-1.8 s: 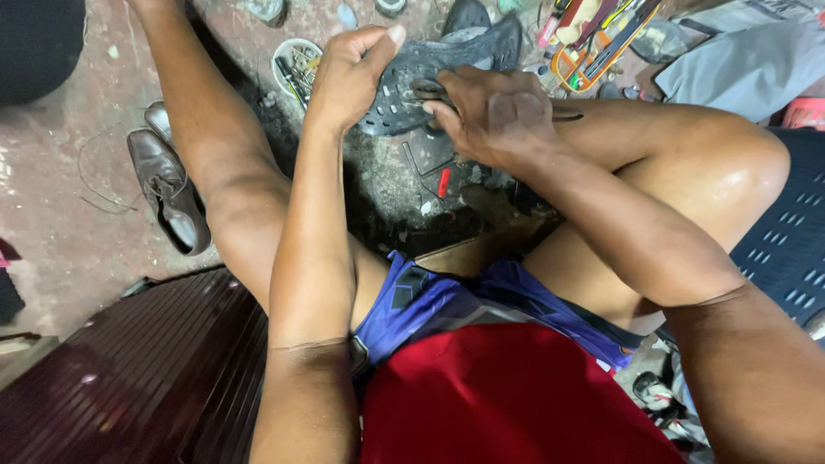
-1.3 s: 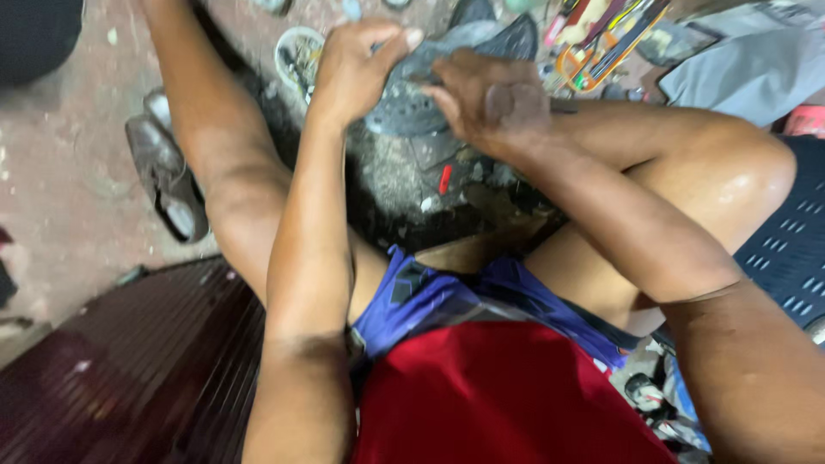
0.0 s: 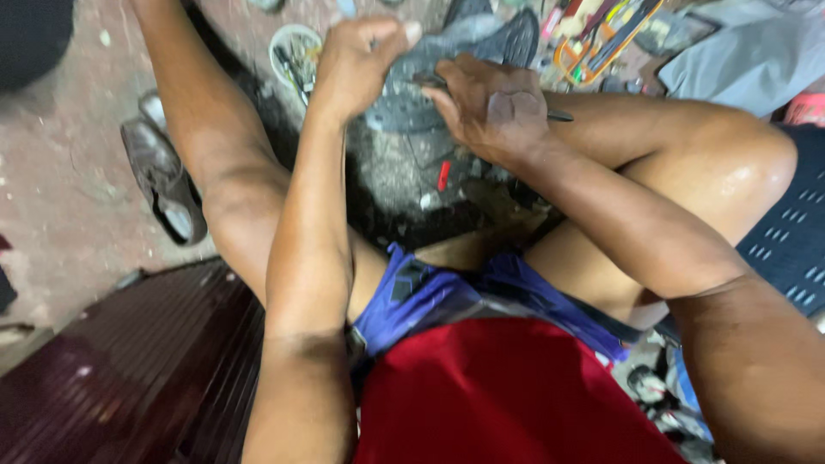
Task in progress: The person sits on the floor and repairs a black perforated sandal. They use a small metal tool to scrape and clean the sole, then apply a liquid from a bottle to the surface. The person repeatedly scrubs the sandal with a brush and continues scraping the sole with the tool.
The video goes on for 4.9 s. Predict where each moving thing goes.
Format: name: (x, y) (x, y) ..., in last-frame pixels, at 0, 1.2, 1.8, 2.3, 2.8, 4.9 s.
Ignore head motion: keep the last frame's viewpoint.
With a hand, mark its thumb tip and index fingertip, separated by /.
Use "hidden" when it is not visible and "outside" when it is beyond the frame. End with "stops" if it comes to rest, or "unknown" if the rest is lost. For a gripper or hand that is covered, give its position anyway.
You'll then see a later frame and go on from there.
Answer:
black perforated sandal: (436, 70) (432, 75) (415, 76) (410, 83) (409, 86) (416, 92)
small metal scraping tool: (434, 81) (475, 65) (438, 97) (441, 97) (435, 112) hidden
left hand: (413, 37)/(394, 59) (378, 65)/(377, 70) (406, 52)/(397, 63) (394, 51)/(386, 57) (395, 51)/(387, 60) (381, 51)/(398, 62)
right hand: (431, 101)/(445, 71) (451, 86)/(467, 65) (432, 115)/(447, 91) (433, 117)/(453, 92) (427, 130)/(441, 106) unknown

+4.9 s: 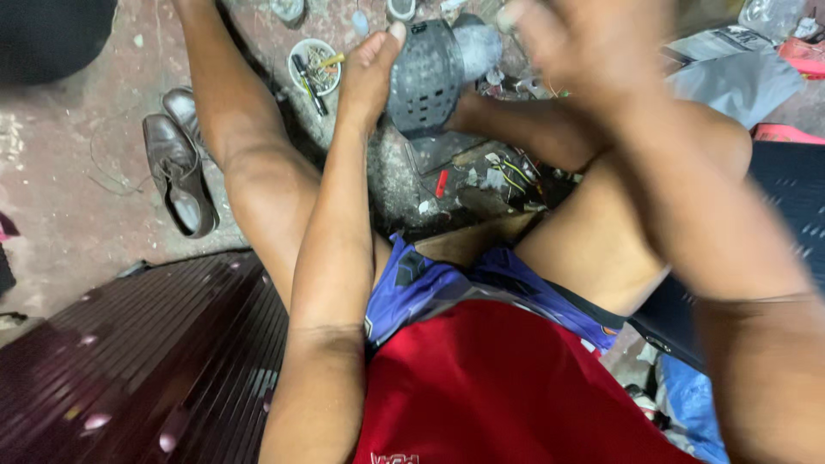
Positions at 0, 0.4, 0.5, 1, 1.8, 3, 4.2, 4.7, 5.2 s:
black perforated sandal: (424, 77) (428, 70) (433, 67) (414, 77) (442, 47) stops
clear glass bottle: (532, 6) (532, 6) (532, 6) (532, 6) (532, 6) (532, 6) (532, 6) outside outside
small grey-white rag: hidden hidden hidden hidden hidden (538, 94) (516, 68) (517, 72) (530, 65)
left hand: (394, 37)/(409, 50) (405, 38)/(413, 49) (404, 44)/(408, 48) (307, 36)/(340, 47) (305, 59)/(321, 52) (531, 97)/(523, 93) (524, 95)/(513, 69) (521, 79)/(509, 65) (535, 83)/(532, 43)

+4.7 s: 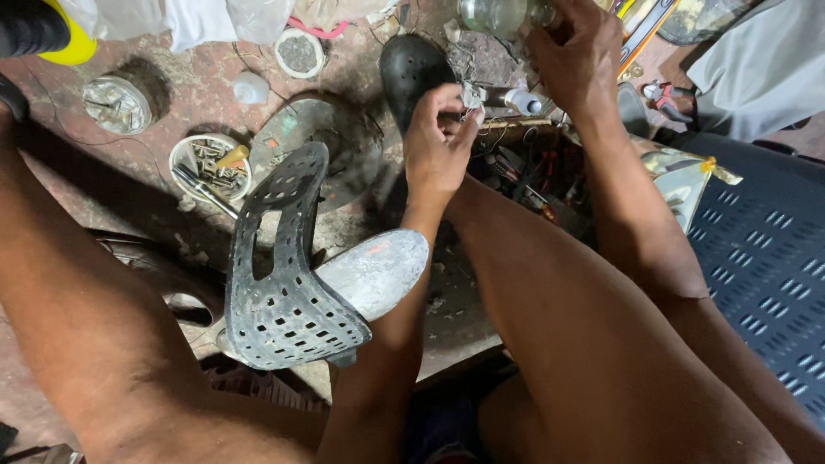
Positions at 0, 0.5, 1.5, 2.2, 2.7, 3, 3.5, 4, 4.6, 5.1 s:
black perforated sandal: (281, 277) (281, 277) (281, 277) (281, 277) (281, 277) (281, 277) (260, 300) (253, 285) (274, 201) (299, 233)
clear glass bottle: (500, 13) (504, 97) (495, 117) (517, 88) outside stops
small grey-white rag: (472, 99) (490, 90) (531, 67) (577, 67) (593, 46) (605, 29) outside outside (209, 419) (172, 413)
left hand: (479, 113)/(457, 88) (500, 123)/(485, 59) (503, 148)/(465, 111) (517, 126)/(492, 52) (479, 233)/(465, 206) (446, 457)/(441, 408) (180, 305)/(219, 287) (180, 290)/(208, 246) (208, 231)/(227, 179) (219, 244)/(237, 186)
right hand: (537, 32)/(543, 4) (539, 113)/(539, 69) (543, 60)/(537, 69) (558, 75)/(577, 49) outside (553, 14)/(556, 5) outside/(619, 5) outside (231, 416)/(205, 426) (196, 411)/(159, 419)

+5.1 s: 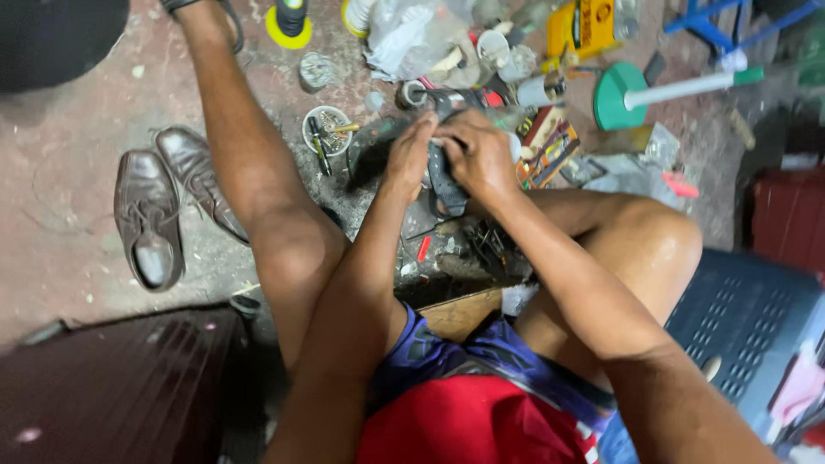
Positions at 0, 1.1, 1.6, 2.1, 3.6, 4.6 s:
black perforated sandal: (445, 148) (448, 132) (449, 119) (442, 112) (444, 101) (437, 94)
small grey-white rag: (441, 140) (467, 141) (435, 182) (465, 171) (442, 146) (471, 124)
left hand: (429, 119)/(433, 109) (436, 112)/(433, 96) (428, 106)/(435, 91) (416, 100)/(414, 84) (429, 105)/(444, 103) (414, 95)/(447, 90)
right hand: (442, 152)/(435, 139) (469, 157)/(472, 150) (442, 184)/(443, 172) (468, 180)/(471, 172) (455, 135)/(456, 127) (481, 120)/(489, 112)

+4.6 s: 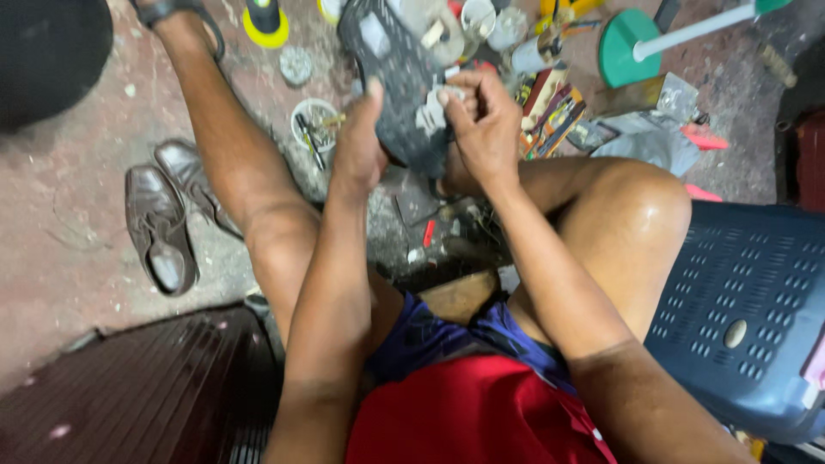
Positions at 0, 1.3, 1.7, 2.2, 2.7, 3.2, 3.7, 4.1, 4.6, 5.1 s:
black perforated sandal: (400, 84) (416, 132) (405, 105) (415, 141) (414, 135) (400, 115) (388, 98) (414, 117) (418, 120) (431, 138)
small grey-white rag: (437, 110) (432, 106) (402, 134) (435, 123) (442, 127) (413, 153) (422, 124) (446, 107) (420, 155) (563, 215)
left hand: (374, 87)/(409, 79) (396, 117)/(416, 108) (375, 112)/(403, 113) (399, 121)/(411, 104) (401, 113)/(408, 93) (370, 86)/(381, 75) (350, 76)/(361, 59) (395, 104)/(414, 98) (399, 111)/(415, 107) (430, 134)/(422, 106)
right hand: (446, 104)/(453, 96) (429, 116)/(432, 110) (412, 122)/(412, 117) (433, 128)/(433, 119) (450, 140)/(455, 132) (422, 160)/(420, 150) (423, 143)/(426, 138) (438, 113)/(441, 101) (429, 157)/(430, 145) (563, 217)/(568, 205)

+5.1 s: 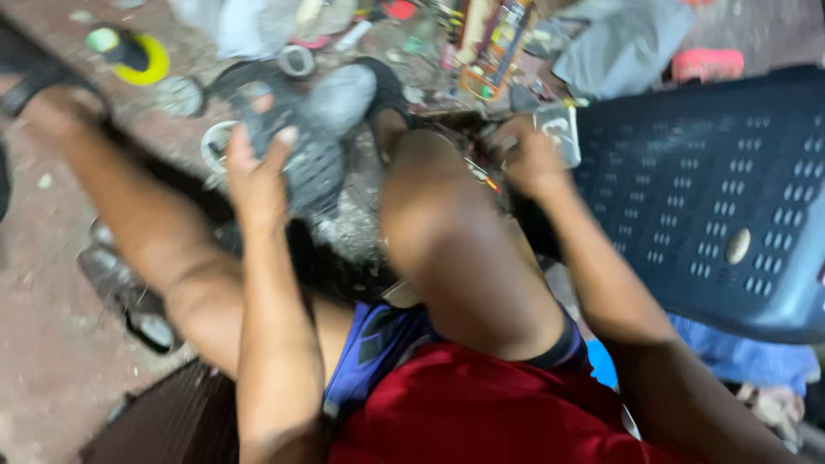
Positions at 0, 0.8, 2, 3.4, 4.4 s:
black perforated sandal: (294, 139) (266, 126) (256, 145) (265, 131) (272, 126)
small metal scraping tool: hidden hidden (380, 164) (277, 139) (289, 133)
left hand: (288, 138)/(264, 105) (223, 131)/(233, 106) (240, 167)/(234, 134) (242, 103)/(229, 105) (244, 99)/(233, 106)
right hand: (501, 147)/(502, 131) (435, 131)/(446, 119) (303, 149)/(288, 111) (289, 140)/(291, 121) (302, 129)/(287, 103)

